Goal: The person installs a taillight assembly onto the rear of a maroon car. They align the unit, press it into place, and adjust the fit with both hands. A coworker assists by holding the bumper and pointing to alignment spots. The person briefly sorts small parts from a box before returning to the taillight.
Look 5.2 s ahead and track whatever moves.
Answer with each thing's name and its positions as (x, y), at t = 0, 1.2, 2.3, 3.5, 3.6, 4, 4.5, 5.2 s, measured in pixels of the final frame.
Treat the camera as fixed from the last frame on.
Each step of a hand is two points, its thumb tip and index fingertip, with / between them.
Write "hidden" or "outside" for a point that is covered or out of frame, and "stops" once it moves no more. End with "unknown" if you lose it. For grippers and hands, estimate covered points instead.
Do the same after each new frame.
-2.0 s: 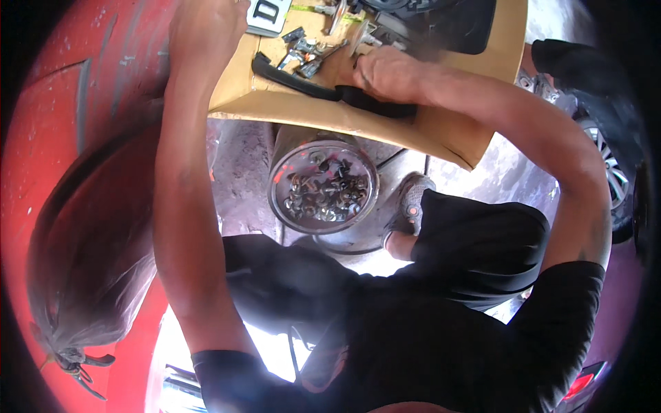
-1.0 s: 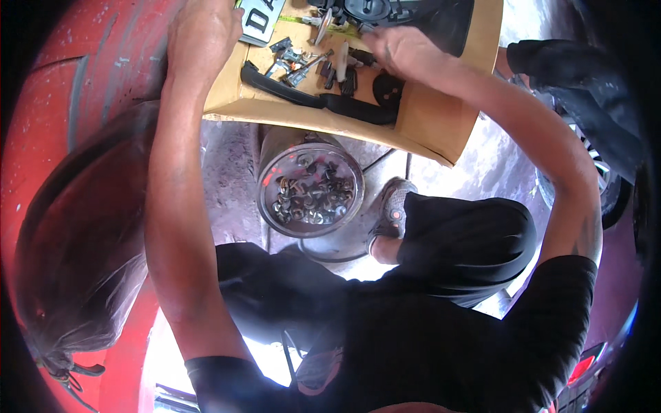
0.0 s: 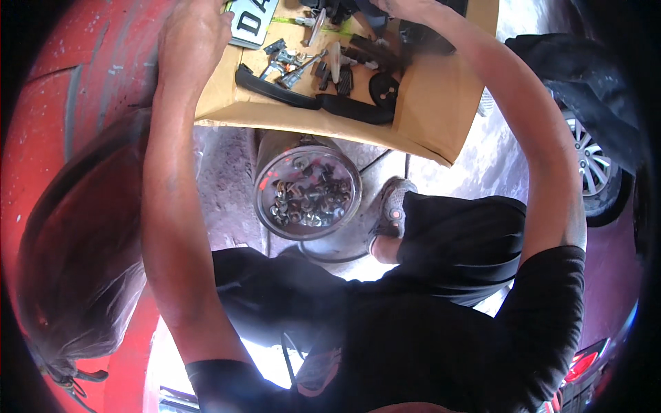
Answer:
right hand: outside (373, 13)/(379, 5) (407, 42)/(415, 37) (389, 115)/(386, 106) (416, 170)/(411, 155) (414, 328)/(413, 307) (400, 297)/(402, 283) (392, 306)/(388, 292)

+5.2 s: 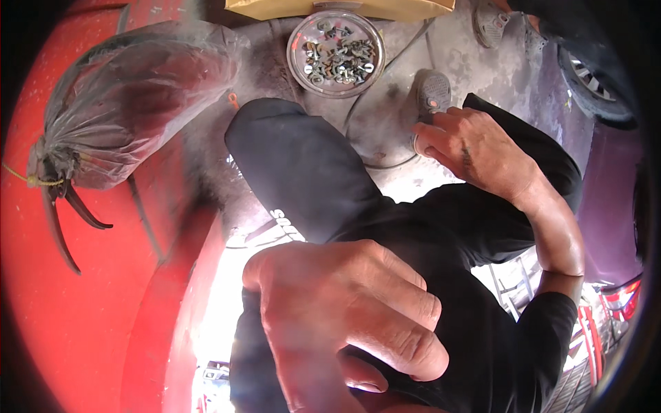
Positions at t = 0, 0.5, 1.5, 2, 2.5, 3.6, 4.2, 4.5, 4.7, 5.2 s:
left hand: (386, 369)/outside (295, 92)/(290, 82) (333, 185)/(324, 183) (364, 313)/(373, 299) (342, 340)/(354, 318) (527, 295)/(523, 284) (588, 228)/(584, 221) (593, 235)/(589, 227) (575, 245)/(571, 237) (567, 274)/(564, 269)
right hand: (440, 149)/(433, 135) (435, 165)/(431, 151) (412, 133)/(408, 128) (487, 314)/(485, 310) (496, 326)/(495, 312) (520, 333)/(523, 323) (573, 310)/(574, 300) (568, 308)/(568, 298) (566, 300)/(567, 291) (572, 288)/(572, 279)

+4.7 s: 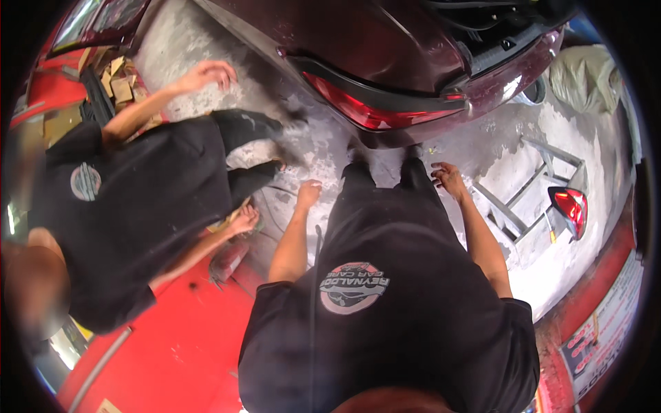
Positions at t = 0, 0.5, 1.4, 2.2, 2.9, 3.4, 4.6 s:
red taillight assembly with black trim: (372, 105) (372, 105) (372, 105) (372, 105) (389, 110) (391, 123) (381, 109)
left hand: (320, 186)/(322, 182) (360, 186)/(361, 185) (360, 176)/(360, 173) (305, 93)/(309, 90) (286, 87)/(297, 86) (296, 93)/(307, 88) (299, 83)/(308, 81)
right hand: (437, 173)/(432, 165) (466, 140)/(460, 133) (467, 123)/(461, 113) (463, 108)/(459, 98) (459, 104)/(453, 95) (461, 107)/(455, 99) (464, 102)/(454, 95)

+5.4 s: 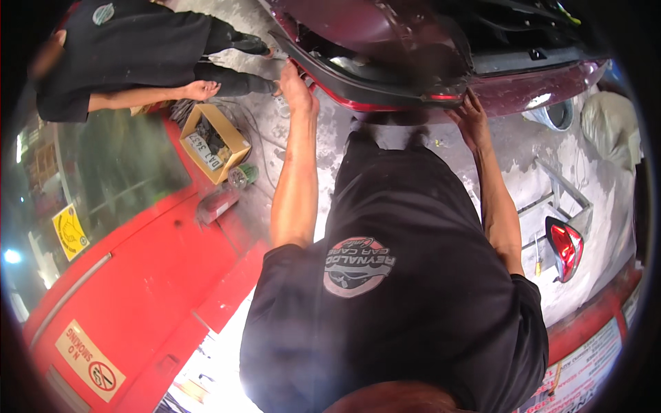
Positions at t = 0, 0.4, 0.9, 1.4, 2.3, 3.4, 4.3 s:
red taillight assembly with black trim: (364, 93) (370, 99) (387, 110) (384, 127) (382, 120) (375, 95) (364, 81)
left hand: (287, 61)/(300, 57) (291, 69)/(299, 64) (302, 79)/(306, 69) (321, 100)/(323, 78) (317, 87)/(339, 71) (298, 57)/(306, 46) (287, 41)/(299, 29)
right hand: (469, 98)/(463, 86) (473, 97)/(467, 86) (490, 106)/(479, 93) (496, 113)/(486, 101) (492, 108)/(480, 97) (478, 101)/(470, 92) (466, 85)/(457, 80)

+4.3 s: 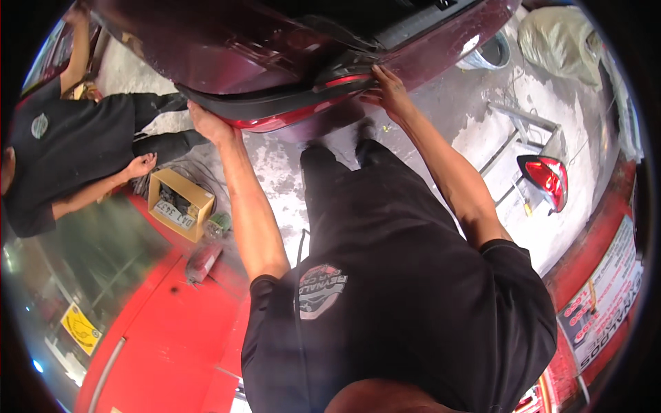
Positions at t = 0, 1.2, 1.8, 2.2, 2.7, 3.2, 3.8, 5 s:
red taillight assembly with black trim: (275, 108) (283, 129) (304, 147) (299, 138) (287, 121) (274, 108) (281, 101) (271, 109)
left hand: (191, 102)/(199, 84) (191, 135)/(202, 122) (218, 121)/(254, 109) (212, 129)/(238, 110) (200, 113)/(210, 102) (198, 96)/(205, 82) (202, 100)/(202, 89) (192, 96)/(199, 83)
right hand: (375, 68)/(366, 67) (391, 78)/(378, 70) (403, 83)/(393, 73) (404, 76)/(394, 65) (392, 77)/(378, 75) (380, 67)/(369, 69) (381, 74)/(370, 69) (375, 77)/(369, 68)

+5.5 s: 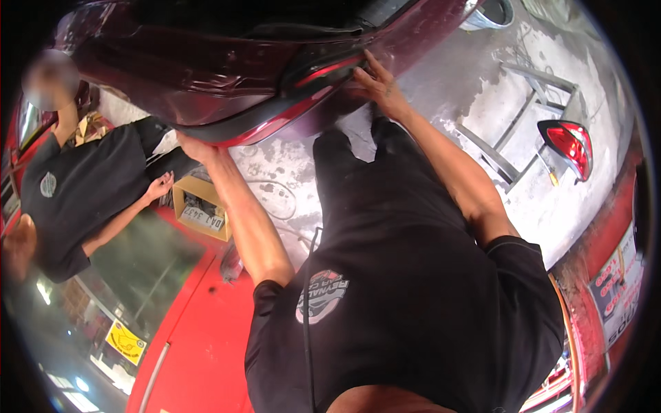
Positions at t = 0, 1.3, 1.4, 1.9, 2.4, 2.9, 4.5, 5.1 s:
left hand: (181, 119)/(186, 104) (186, 128)/(186, 115) (187, 128)/(187, 115) (192, 128)/(188, 118) (187, 128)/(184, 117) (219, 149)/(216, 134) (214, 144)/(217, 124) (222, 134)/(217, 123)
right hand: (356, 72)/(367, 54) (367, 71)/(368, 50) (368, 72)/(369, 52) (372, 73)/(371, 53) (369, 69)/(365, 53) (364, 69)/(361, 49) (360, 60)/(370, 40) (359, 71)/(359, 61)

